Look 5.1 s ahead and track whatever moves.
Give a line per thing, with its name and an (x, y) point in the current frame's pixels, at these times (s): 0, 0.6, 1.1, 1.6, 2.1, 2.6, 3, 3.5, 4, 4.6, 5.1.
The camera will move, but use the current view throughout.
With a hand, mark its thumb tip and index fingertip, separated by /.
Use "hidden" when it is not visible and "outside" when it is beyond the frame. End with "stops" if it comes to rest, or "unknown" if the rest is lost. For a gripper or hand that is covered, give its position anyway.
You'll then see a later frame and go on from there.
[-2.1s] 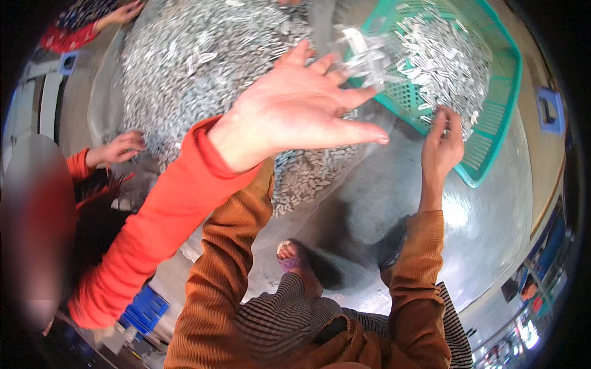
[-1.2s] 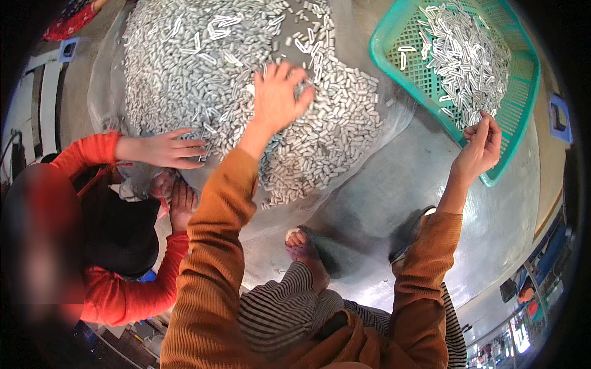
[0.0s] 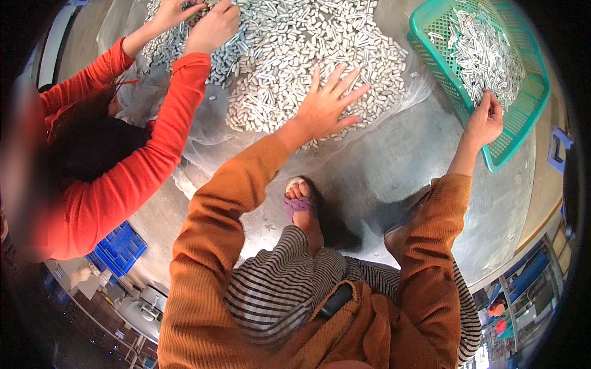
bunch of small white plastic pieces: hidden hidden hidden hidden hidden hidden hidden hidden hidden (268, 16) (266, 29)
bunch of small white plastic pieces: hidden hidden hidden hidden hidden hidden (369, 24) (373, 29) (377, 34) (353, 15) (373, 33)
left hand: (357, 116)/(365, 84) (360, 121)/(369, 85) outside (331, 64)/(338, 55) outside (335, 3)/outside outside (337, 6)/(336, 6) (330, 15)/(330, 11) (268, 3)/(280, 3) (308, 27)/(298, 22)
right hand: (484, 91)/(484, 90) (482, 89)/(481, 88) (477, 90)/(478, 90) (409, 113)/(414, 107) (406, 115)/(410, 112) (369, 20)/(370, 12) (367, 27)/(376, 24) (367, 28)/(369, 27) (381, 36)/(372, 33) (335, 21)/(342, 21) (364, 63)/(370, 56)

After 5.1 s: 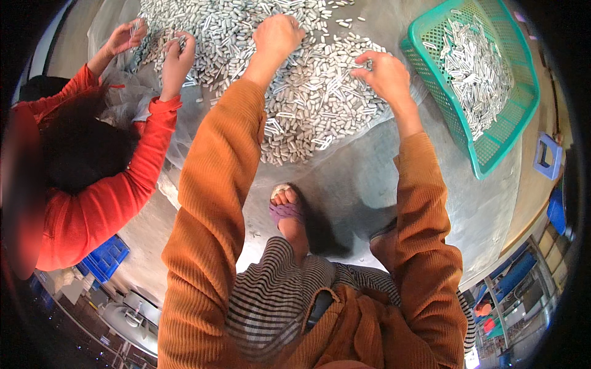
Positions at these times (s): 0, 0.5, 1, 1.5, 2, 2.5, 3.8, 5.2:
bunch of small white plastic pieces: (262, 31) (259, 45) (257, 59) (260, 54) (263, 49) (265, 46) (280, 40) (301, 40)
bunch of small white plastic pieces: (369, 42) (393, 73) hidden hidden hidden hidden (378, 56) (361, 66)
left hand: (304, 31)/(293, 26) (273, 29)/(270, 28) (278, 41)/(283, 39) (317, 44)/(312, 53) (316, 105)/(314, 93) (284, 51)/(270, 45) (295, 30)/(303, 28) (312, 25)/(324, 29)
right hand: (357, 70)/(364, 63) (393, 73)/(382, 63) (354, 49)/(352, 46) (341, 77)/(339, 68) (332, 96)/(334, 89) (332, 78)/(327, 78) (364, 41)/(359, 37) (346, 75)/(360, 73)

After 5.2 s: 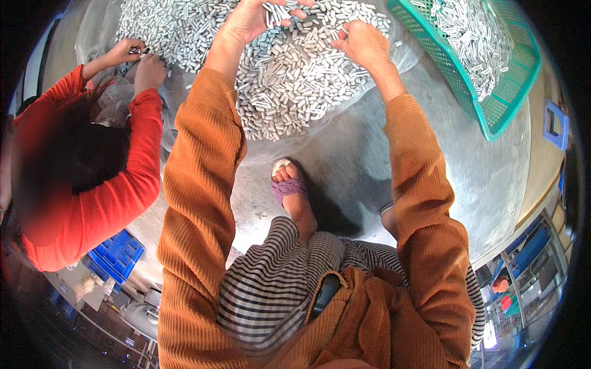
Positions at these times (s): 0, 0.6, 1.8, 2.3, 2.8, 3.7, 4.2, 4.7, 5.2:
bunch of small white plastic pieces: (344, 30) hidden (382, 48) hidden hidden hidden hidden hidden hidden
left hand: outside (310, 33)/(298, 27) (284, 26)/(281, 22) (279, 13)/(272, 11) outside/(282, 1) (302, 72)/(282, 52) (410, 9)/outside (155, 69)/(150, 59) (118, 106)/(106, 99)
right hand: (330, 42)/(345, 38) (372, 52)/(378, 48) (372, 44)/(362, 44) (337, 43)/(334, 41) (476, 71)/(489, 58) (386, 144)/(362, 104) (388, 259)/(378, 241) (360, 94)/(360, 67) (278, 140)/(273, 113)

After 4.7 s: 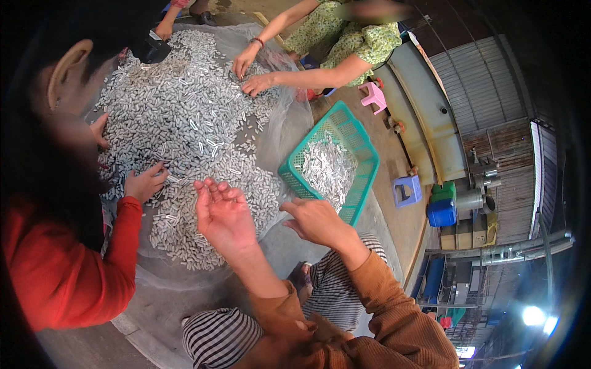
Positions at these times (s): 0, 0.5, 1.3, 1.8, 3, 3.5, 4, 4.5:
bunch of small white plastic pieces: hidden hidden hidden hidden (239, 207) (215, 191) (222, 200) (222, 202)
left hand: (199, 192)/(196, 183) (188, 202)/(180, 192) (204, 205)/(211, 206) (246, 206)/(244, 201) (248, 208)/(245, 207) (212, 194)/(209, 187) (233, 198)/(229, 200) (234, 156)/(229, 158)
right hand: (288, 225)/(287, 212) (255, 250)/(253, 235) (274, 240)/(264, 233) (271, 232)/(266, 227) (290, 212)/(285, 210) (224, 191)/(221, 189) (237, 177)/(237, 174) (243, 186)/(240, 180)

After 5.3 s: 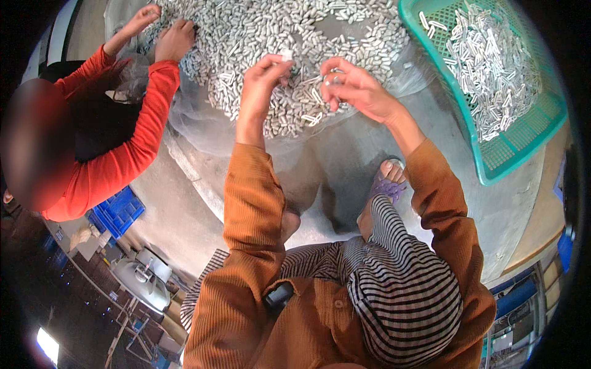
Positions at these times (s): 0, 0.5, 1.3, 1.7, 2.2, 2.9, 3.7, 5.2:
bunch of small white plastic pieces: (284, 61) (264, 72) (302, 19) (272, 41) (241, 68) hidden hidden hidden
bunch of small white plastic pieces: (332, 80) hidden hidden (369, 37) hidden hidden hidden hidden
left hand: (288, 70)/(286, 67) (259, 54)/(274, 57) (305, 5)/(312, 5) (332, 9)/(325, 8) (254, 57)/(253, 55) (315, 49)/(306, 47) (338, 72)/(340, 61) (347, 63)/(347, 52)
right hand: (327, 92)/(317, 82) (320, 51)/(304, 40) (368, 26)/(370, 25) (365, 40)/(360, 37) (366, 27)/(369, 21) (356, 41)/(362, 35) (386, 89)/(381, 80) (369, 31)/(366, 30)

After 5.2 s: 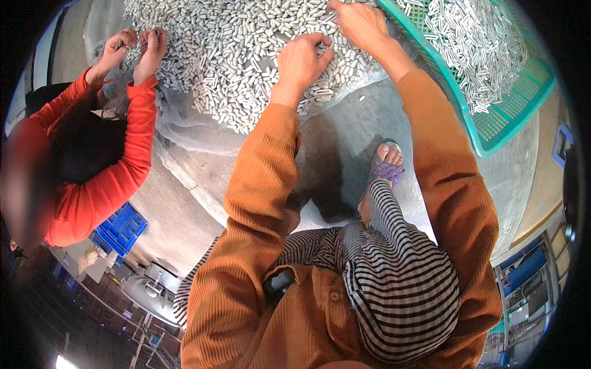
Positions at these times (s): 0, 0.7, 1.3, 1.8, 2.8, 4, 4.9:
bunch of small white plastic pieces: hidden (293, 82) (259, 79) (252, 85) (268, 63) hidden hidden
bunch of small white plastic pieces: hidden hidden hidden (340, 49) hidden (451, 38) hidden
left hand: (328, 50)/(327, 40) (296, 68)/(302, 61) (262, 77)/(260, 74) (251, 70)/(252, 63) (266, 70)/(263, 67) unknown
right hand: (347, 17)/(344, 16) (354, 37)/(352, 33) (307, 47)/(306, 52) (311, 34)/(309, 43) (311, 99)/(310, 94) (444, 45)/(443, 37) (412, 127)/(409, 122)

